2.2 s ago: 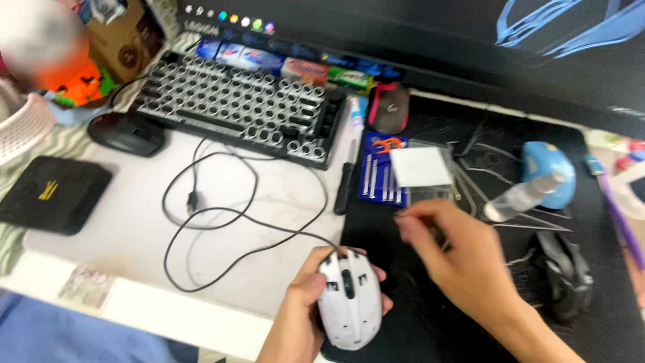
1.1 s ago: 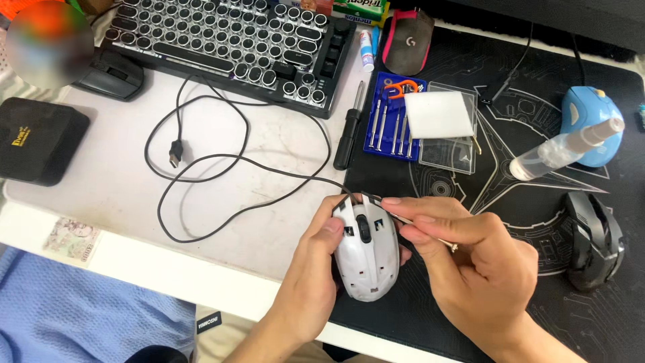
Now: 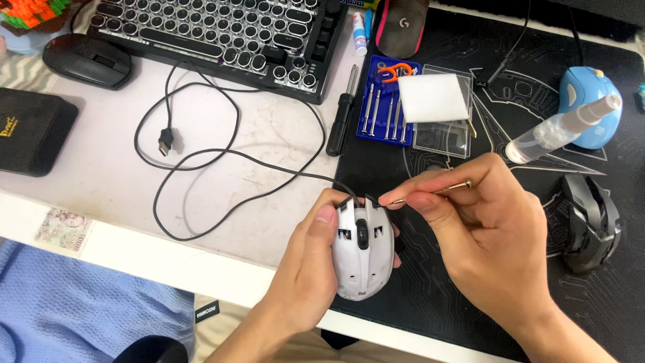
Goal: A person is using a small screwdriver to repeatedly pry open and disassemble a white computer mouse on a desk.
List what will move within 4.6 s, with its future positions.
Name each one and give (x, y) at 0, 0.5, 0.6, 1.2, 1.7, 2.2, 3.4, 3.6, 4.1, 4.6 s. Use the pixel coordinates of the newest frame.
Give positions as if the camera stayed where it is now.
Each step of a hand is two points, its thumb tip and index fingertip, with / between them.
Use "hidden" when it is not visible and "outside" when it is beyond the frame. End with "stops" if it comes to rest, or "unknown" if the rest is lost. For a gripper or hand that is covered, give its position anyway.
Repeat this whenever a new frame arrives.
white wired computer mouse: (363, 249) (354, 238) (353, 238) (365, 249) (360, 244) (363, 249) (358, 246) (361, 247) (363, 249) (365, 256)
small silver precision screwdriver: (431, 194) (387, 242) (388, 241) (426, 197) (421, 201) (415, 204) (426, 251) (407, 244) (407, 244) (423, 226)
left hand: (327, 203)/(367, 221) (307, 196)/(355, 208) (307, 196)/(356, 204) (327, 202)/(371, 220) (317, 198)/(365, 211) (324, 202)/(375, 220) (315, 199)/(374, 219) (317, 202)/(359, 222) (321, 205)/(362, 225) (327, 212)/(370, 232)
right hand: (414, 190)/(428, 194) (369, 221)/(378, 226) (369, 222)/(375, 226) (413, 191)/(426, 191) (417, 206)/(397, 225) (408, 193)/(404, 197) (411, 242)/(414, 247) (393, 238)/(399, 241) (397, 225)/(398, 234) (427, 206)/(407, 217)

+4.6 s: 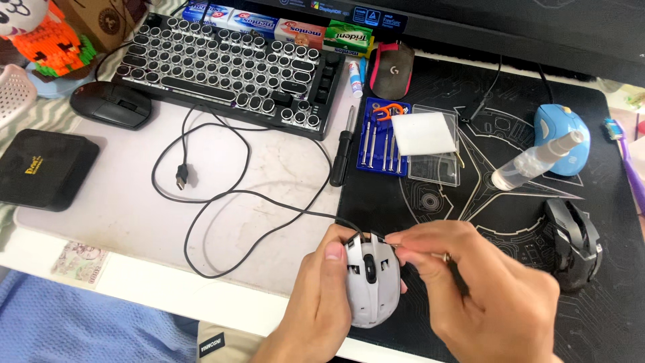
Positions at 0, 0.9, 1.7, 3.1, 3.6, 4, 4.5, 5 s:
white wired computer mouse: (373, 280) (361, 261) (359, 264) (353, 250) (352, 251) (351, 251) (344, 241) (342, 239)
small silver precision screwdriver: (423, 251) (406, 213) (404, 226) hidden (379, 150) stops
small silver precision screwdriver: (386, 151) (386, 151) (386, 151) (386, 151) (386, 151) (386, 147) (408, 161) (445, 186)
left hand: (338, 240)/(376, 258) (330, 206)/(370, 191) (330, 221)/(362, 212) (346, 215)/(363, 211) (343, 214)/(360, 212) (341, 216)/(361, 212) (329, 209)/(356, 204) (330, 208)/(357, 195)
right hand: (426, 233)/(410, 244) (396, 216)/(377, 211) (384, 226)/(367, 235) (398, 163)/(379, 149) (398, 114)/(386, 117) (382, 125)/(387, 121) (396, 130)/(393, 123) (443, 202)/(434, 186)

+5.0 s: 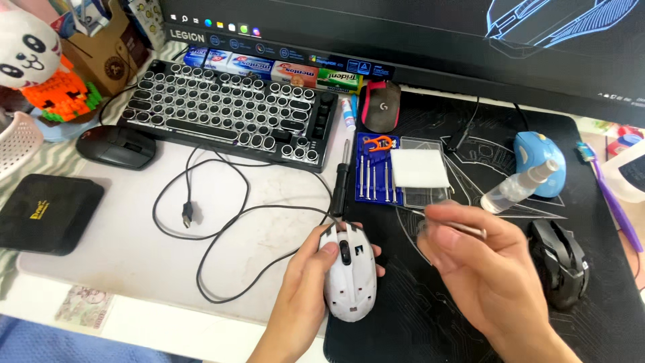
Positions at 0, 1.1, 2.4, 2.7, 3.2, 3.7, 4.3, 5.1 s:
white wired computer mouse: (349, 272) (339, 271) (339, 274) (341, 276) (342, 278) (342, 278) (328, 265) (331, 256)
small silver precision screwdriver: (443, 221) (410, 255) (405, 257) (402, 258) (397, 269) (400, 274) (421, 279) (389, 253)
left hand: (336, 243)/(360, 228) (311, 237)/(364, 241) (309, 236)/(363, 244) (311, 239)/(357, 244) (313, 247)/(355, 251) (313, 244)/(346, 258) (299, 231)/(344, 226) (293, 231)/(348, 225)
right hand: (442, 234)/(432, 219) (412, 248)/(401, 249) (405, 248)/(407, 257) (400, 253)/(399, 257) (388, 266)/(393, 264) (386, 271)/(379, 271) (413, 264)/(404, 277) (368, 279)/(359, 251)

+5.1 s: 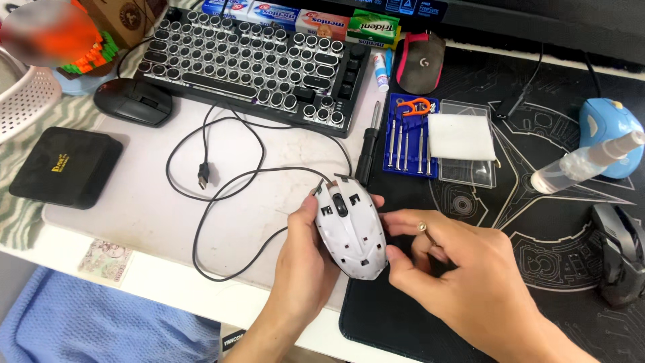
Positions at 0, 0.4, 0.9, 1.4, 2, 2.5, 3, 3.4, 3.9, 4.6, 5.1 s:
white wired computer mouse: (351, 228) (354, 235) (362, 220) (364, 243) (365, 247) (367, 250) (367, 251) (365, 251) (367, 254) (392, 277) (382, 287)
small silver precision screwdriver: (420, 229) (452, 210) (446, 235) (464, 250) (461, 254) (469, 262) (466, 259) (461, 260) (457, 258) (464, 252) (451, 273)
left hand: (312, 199)/(372, 196) (317, 198)/(377, 200) (384, 239)/(374, 189) (387, 267)/(380, 238) (396, 270)/(396, 257) (404, 278)/(399, 255) (410, 280)/(402, 256) (410, 278)/(401, 254) (411, 278)/(391, 239) (434, 313)/(401, 225) (393, 276)/(382, 254)
right hand: (391, 256)/(383, 225) (424, 222)/(405, 208) (427, 235)/(417, 223) (445, 243)/(428, 237) (444, 240)/(426, 238) (450, 255)/(440, 244) (449, 250)/(434, 243) (439, 242)/(425, 243) (439, 241)/(423, 245) (451, 252)/(430, 237) (428, 264)/(409, 255)

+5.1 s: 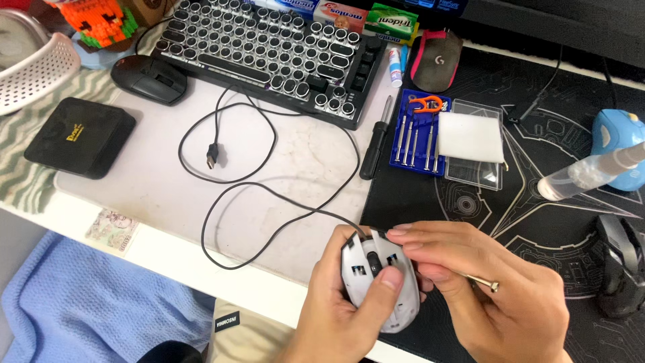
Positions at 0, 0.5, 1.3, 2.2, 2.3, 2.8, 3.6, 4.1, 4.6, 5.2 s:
white wired computer mouse: (380, 279) (384, 280) (402, 290) (374, 297) (373, 297) (367, 296) (372, 303) (370, 311) (368, 310) (358, 293)
small silver precision screwdriver: (450, 269) (460, 273) (459, 293) (468, 308) (469, 309) (474, 318) (459, 301) (465, 285) (456, 273) (469, 326)
left hand: (392, 269)/(383, 247) (409, 285)/(383, 261) (369, 252)/(410, 254) (367, 253)/(381, 274) (364, 252)/(375, 275) (365, 261)/(374, 274) (383, 272)/(389, 282) (361, 283)/(388, 286) (370, 289)/(384, 287) (330, 248)/(368, 264)
right hand: (428, 259)/(409, 249) (432, 253)/(422, 259) (450, 253)/(414, 280) (431, 322)/(420, 297) (406, 337)/(392, 292) (431, 272)/(399, 290) (439, 283)/(417, 296) (440, 286)/(413, 295) (434, 279)/(408, 294) (435, 306)/(409, 300)

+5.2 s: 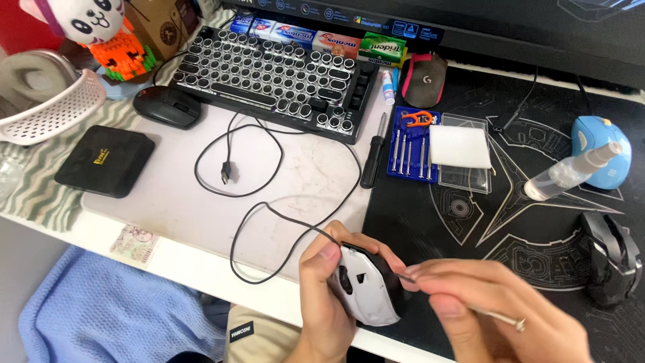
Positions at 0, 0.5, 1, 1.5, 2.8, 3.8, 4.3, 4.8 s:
white wired computer mouse: (365, 284) (360, 285) (363, 283) (362, 264) (372, 187) (403, 177) (416, 182) (449, 196)
small silver precision screwdriver: (462, 302) (441, 297) (425, 264) (456, 331) (433, 181) (463, 187) (520, 176) (570, 177)
left hand: (338, 246)/(373, 259) (331, 251)/(364, 258) (342, 243)/(376, 262) (327, 219)/(388, 245) (340, 140)/(400, 166) (384, 131)/(431, 165) (391, 133)/(431, 153) (450, 166)/(474, 171)
right hand: (431, 286)/(409, 284) (418, 283)/(400, 283) (412, 265)/(397, 289) (427, 307)/(406, 300) (431, 182)/(409, 187) (458, 188)/(435, 191) (499, 173)/(474, 181) (562, 164)/(545, 159)

